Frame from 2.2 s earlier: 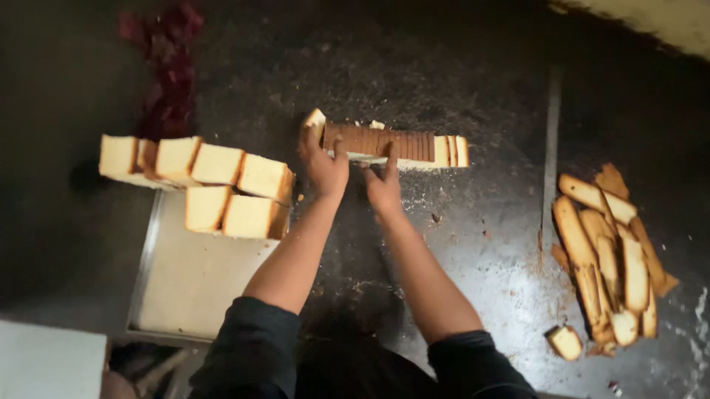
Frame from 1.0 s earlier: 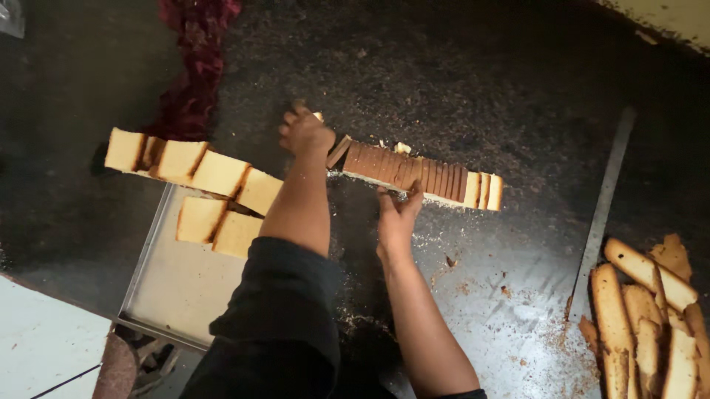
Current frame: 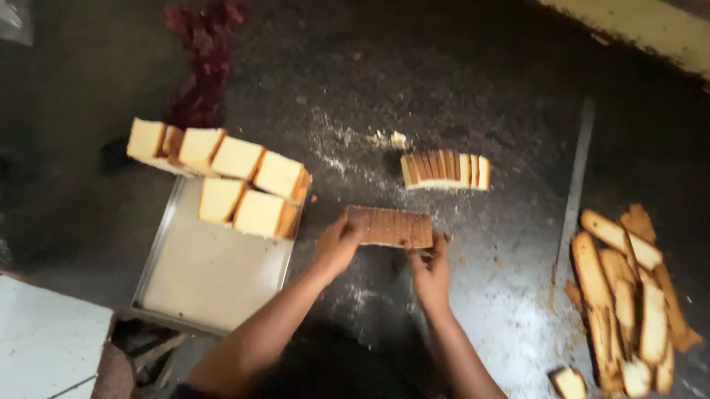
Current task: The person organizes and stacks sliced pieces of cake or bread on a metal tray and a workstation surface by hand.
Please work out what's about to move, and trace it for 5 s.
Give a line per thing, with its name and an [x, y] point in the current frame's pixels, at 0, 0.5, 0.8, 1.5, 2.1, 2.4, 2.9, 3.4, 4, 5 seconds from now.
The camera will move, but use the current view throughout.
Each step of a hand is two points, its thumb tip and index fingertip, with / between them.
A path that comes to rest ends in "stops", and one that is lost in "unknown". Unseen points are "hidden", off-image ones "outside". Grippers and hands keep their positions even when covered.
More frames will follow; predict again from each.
bunch of brown-crusted cake slices: [388, 227] [286, 316] [184, 291] [178, 224] [204, 196] [209, 194] [182, 188] stops
bunch of brown-crusted cake slices: [446, 171] [446, 171] [446, 171] [446, 171] [446, 171] [446, 171] [446, 171] [446, 171] [446, 171] [433, 164]
left hand: [358, 229]/[353, 219] [236, 339]/[238, 326] [159, 313]/[145, 294] [150, 233]/[175, 214] [156, 177]/[199, 183] [168, 173]/[208, 177] [180, 177]/[208, 171] [124, 182]/[170, 173] [335, 249]/[338, 224] [414, 177]/[404, 167]
right hand: [406, 246]/[422, 228] [325, 296]/[317, 285] [216, 271]/[212, 269] [207, 241]/[202, 233] [204, 222]/[208, 213] [207, 218]/[212, 213] [146, 208]/[187, 177] [115, 229]/[163, 194] [370, 255]/[398, 236] [460, 169]/[470, 162]

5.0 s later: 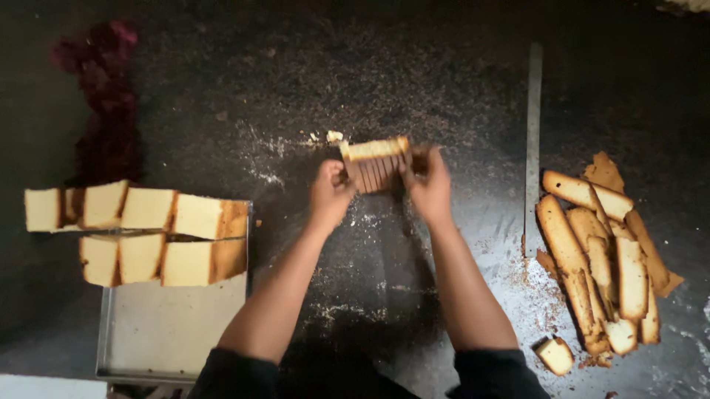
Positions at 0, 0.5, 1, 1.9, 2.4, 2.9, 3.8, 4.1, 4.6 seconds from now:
bunch of brown-crusted cake slices: [375, 164] [381, 172] [387, 182] [128, 322] [99, 262] [89, 248] hidden hidden hidden
left hand: [359, 181]/[348, 171] [362, 176]/[349, 172] [366, 188]/[359, 179] [103, 322]/[115, 301] [77, 258]/[97, 256] [77, 240]/[103, 237] outside outside outside
right hand: [402, 166]/[412, 155] [411, 175]/[418, 164] [417, 183]/[421, 169] [158, 322]/[156, 307] [139, 274]/[135, 265] [109, 270]/[110, 249] outside outside outside

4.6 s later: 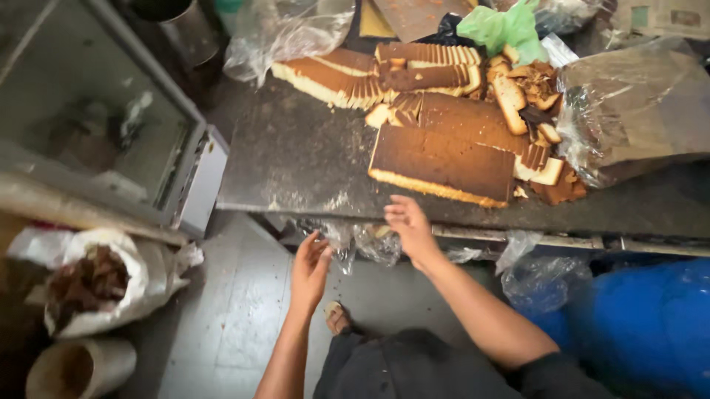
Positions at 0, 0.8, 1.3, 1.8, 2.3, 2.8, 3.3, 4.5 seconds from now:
short stack of cake slices: [402, 137] [414, 130] [423, 128] [359, 138] outside outside outside hidden
left hand: [330, 251]/[319, 233] [413, 150]/[384, 118] [412, 136]/[387, 124] [354, 146]/[342, 146] outside outside outside outside
right hand: [390, 221]/[392, 199] [420, 167]/[431, 148] [434, 152]/[445, 127] [381, 133]/[367, 128] outside outside outside unknown

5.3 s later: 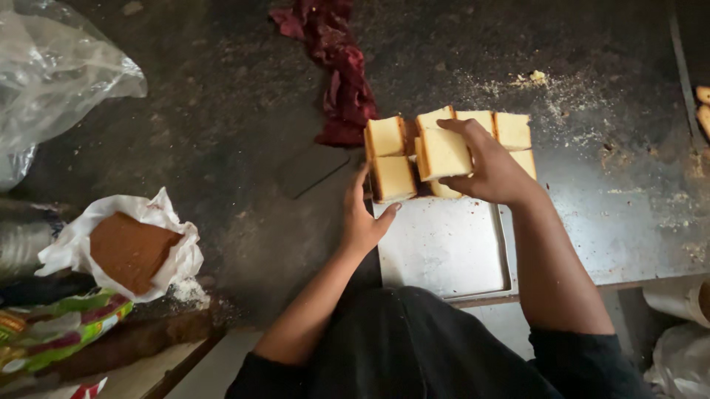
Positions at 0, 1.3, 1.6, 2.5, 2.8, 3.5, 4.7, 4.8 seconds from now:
short stack of cake slices: [443, 154] [410, 135] [416, 137] [410, 138] [415, 136] [431, 142] stops
thin stack of pale cake slices: hidden hidden hidden hidden hidden [521, 133] [506, 145] [506, 137]
left hand: [397, 204]/[367, 164] [375, 144]/[363, 123] [383, 147]/[366, 122] [418, 164]/[392, 102] [418, 166]/[397, 97] [423, 162]/[450, 103] [429, 170]/[442, 111] [427, 167]/[442, 107]
right hand: [445, 184]/[442, 124] [412, 162]/[412, 109] [415, 168]/[409, 105] [415, 164]/[403, 97] [421, 159]/[414, 91] [494, 159]/[546, 94] [486, 167]/[500, 108] [478, 148]/[488, 99]

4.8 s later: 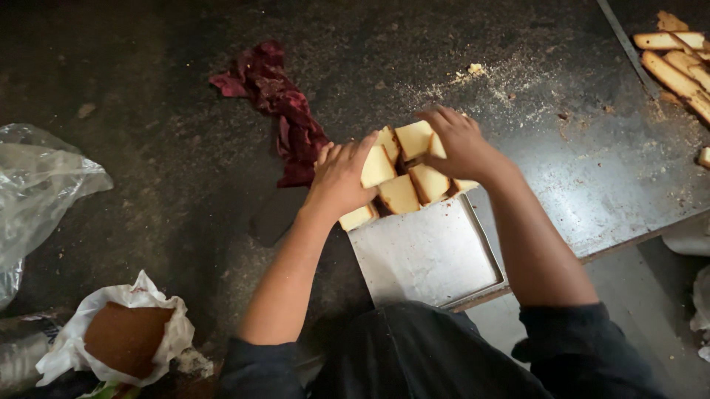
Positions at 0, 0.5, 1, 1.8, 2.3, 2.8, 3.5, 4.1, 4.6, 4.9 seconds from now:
thin stack of pale cake slices: [438, 146] hidden hidden [448, 151] [446, 153] [397, 157] [391, 153] stops
left hand: [378, 190]/[373, 133] [381, 186]/[376, 140] [364, 195]/[336, 139] [348, 187]/[320, 155] [346, 173]/[317, 155] [345, 175]/[315, 155] [512, 288]/[494, 236] outside outside outside
right hand: [422, 159]/[417, 112] [397, 156]/[384, 144] [386, 185]/[350, 136] [372, 196]/[336, 138] [450, 184]/[435, 127] [414, 179]/[393, 138] [448, 249]/[428, 220] outside outside outside

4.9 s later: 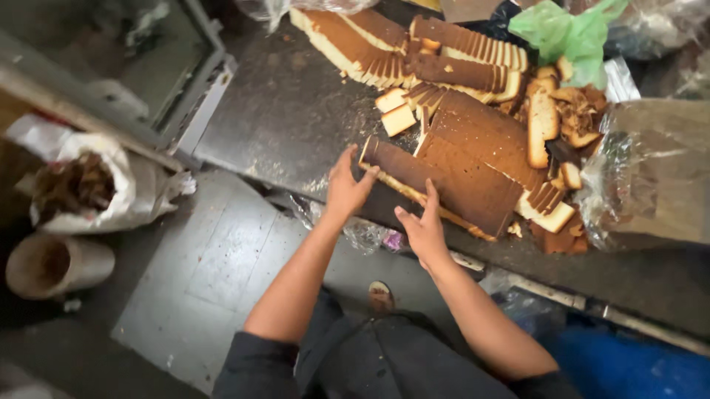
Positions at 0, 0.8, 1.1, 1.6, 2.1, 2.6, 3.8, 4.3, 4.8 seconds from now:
bunch of cake slices with golden end crust: [397, 170] [374, 163] [298, 175] outside outside outside outside outside outside
left hand: [373, 171]/[353, 148] [331, 146]/[337, 128] [270, 184]/[254, 165] outside outside outside outside outside outside
right hand: [398, 211]/[428, 182] [396, 175]/[413, 171] [321, 167]/[322, 152] outside outside outside outside outside outside

